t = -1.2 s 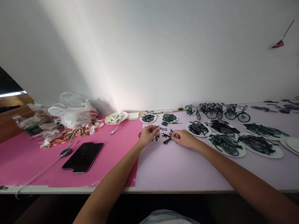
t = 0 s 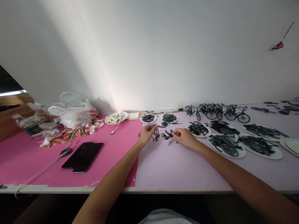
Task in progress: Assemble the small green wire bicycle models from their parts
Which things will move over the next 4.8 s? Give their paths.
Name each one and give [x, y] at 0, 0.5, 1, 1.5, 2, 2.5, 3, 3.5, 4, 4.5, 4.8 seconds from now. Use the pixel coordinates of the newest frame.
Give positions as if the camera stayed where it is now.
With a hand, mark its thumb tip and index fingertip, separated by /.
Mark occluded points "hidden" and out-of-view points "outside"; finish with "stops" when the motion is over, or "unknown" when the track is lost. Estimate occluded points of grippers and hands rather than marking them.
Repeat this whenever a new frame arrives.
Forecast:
dark wire bicycle frame: [156, 133] [156, 133] [156, 133] [157, 133] [161, 133] [162, 134] [163, 135] [163, 134] [158, 133] stops
black oval chain guard: [171, 141] [169, 140] [171, 143] [171, 143] [171, 143] [171, 143] [171, 143] [171, 143] [171, 143] [174, 138] [176, 133]
left hand: [159, 125]/[156, 131] [159, 125]/[156, 130] [159, 126]/[156, 131] [160, 126]/[158, 131] [164, 131]/[161, 134] [166, 132]/[164, 134] [168, 132]/[165, 136] [170, 137]/[164, 135] [162, 131]/[158, 131] stops
right hand: [173, 135]/[175, 138] [171, 135]/[172, 138] [172, 132]/[171, 133] [173, 129]/[171, 129] [171, 131]/[169, 132] [169, 134]/[167, 133] [170, 133]/[167, 133] [170, 133]/[167, 133] [173, 141]/[168, 139] [172, 141]/[168, 141] [175, 134]/[171, 134]

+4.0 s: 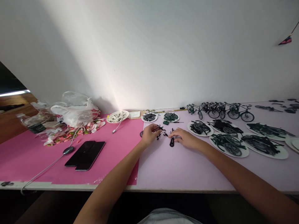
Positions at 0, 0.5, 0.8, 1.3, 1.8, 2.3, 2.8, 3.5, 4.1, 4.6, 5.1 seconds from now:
black oval chain guard: [172, 142] [175, 137] [178, 132] [175, 137] [176, 137] [176, 137] [175, 138] [172, 133] stops
left hand: [163, 130]/[159, 130] [164, 131]/[160, 131] [163, 131]/[159, 130] [163, 131]/[160, 131] [163, 132]/[160, 131] [163, 132]/[160, 131] [163, 132]/[160, 131] [165, 130]/[160, 130] [164, 129]/[156, 121] [164, 129]/[164, 128] [164, 135]/[167, 125]
right hand: [175, 140]/[169, 138] [174, 139]/[170, 140] [176, 132]/[172, 133] [170, 138]/[169, 139] [172, 139]/[171, 140] [171, 138]/[169, 139] [169, 140]/[168, 142] [173, 128]/[170, 129] [174, 126]/[172, 128] stops

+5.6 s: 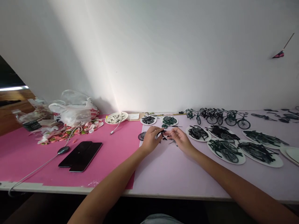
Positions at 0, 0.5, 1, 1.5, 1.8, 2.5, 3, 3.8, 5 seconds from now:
dark wire bicycle frame: [162, 134] [161, 137] [158, 136] [158, 137] [163, 144] [164, 145] stops
small black pedal crank: hidden [160, 152] [160, 151] [165, 140] [170, 133] [168, 134] stops
left hand: [162, 134]/[165, 129] [161, 130]/[161, 127] [157, 126]/[155, 130] [158, 127]/[156, 131] [167, 133]/[163, 138] [169, 135]/[165, 139] [168, 135]/[168, 136] [169, 136]/[167, 136] [170, 138]/[167, 139]
right hand: [172, 132]/[171, 134] [171, 134]/[168, 135] [164, 144]/[165, 148] [169, 135]/[169, 139] [172, 133]/[172, 135] [173, 132]/[171, 134] [172, 133]/[170, 135] [171, 133]/[170, 136] [169, 133]/[168, 135]

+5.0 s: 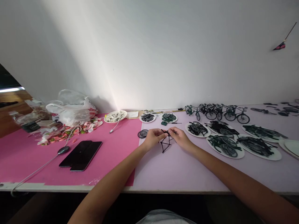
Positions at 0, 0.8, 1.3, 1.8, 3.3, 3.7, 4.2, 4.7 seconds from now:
right hand: [169, 130]/[167, 132] [168, 130]/[167, 132] [169, 131]/[167, 132] [171, 128]/[169, 130] [183, 130]/[180, 133] [172, 136]/[177, 135] [176, 132]/[181, 133] [173, 136]/[178, 135]

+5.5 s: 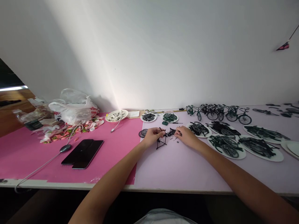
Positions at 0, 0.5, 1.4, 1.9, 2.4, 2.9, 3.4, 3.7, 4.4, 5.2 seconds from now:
dark wire bicycle frame: [161, 141] [161, 141] [162, 141] [162, 142] [166, 142] [167, 143] [167, 143] [165, 143] stops
right hand: [177, 135]/[180, 136] [175, 135]/[176, 138] [174, 134]/[175, 137] [173, 130]/[178, 132] [170, 130]/[176, 131] [170, 130]/[176, 131] [170, 130]/[176, 132] [170, 131]/[177, 132] [170, 132]/[177, 132] [169, 134]/[177, 133]

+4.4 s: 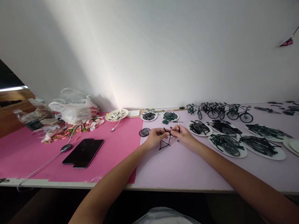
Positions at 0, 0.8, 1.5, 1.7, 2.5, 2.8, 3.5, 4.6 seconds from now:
thin dark bicycle fork: [178, 128] [177, 129] [172, 133] stops
left hand: [171, 134]/[167, 138] [171, 135]/[167, 138] [169, 134]/[167, 136] [170, 134]/[168, 136] [169, 134]/[168, 135] [170, 135]/[169, 135] [169, 136]/[167, 130] [170, 136]/[168, 130]
right hand: [170, 131]/[178, 131] [170, 133]/[177, 132] [172, 128]/[173, 130] [173, 128]/[173, 131] [172, 130]/[172, 132] [174, 129]/[171, 129] [173, 130]/[177, 137] [173, 133]/[175, 136]

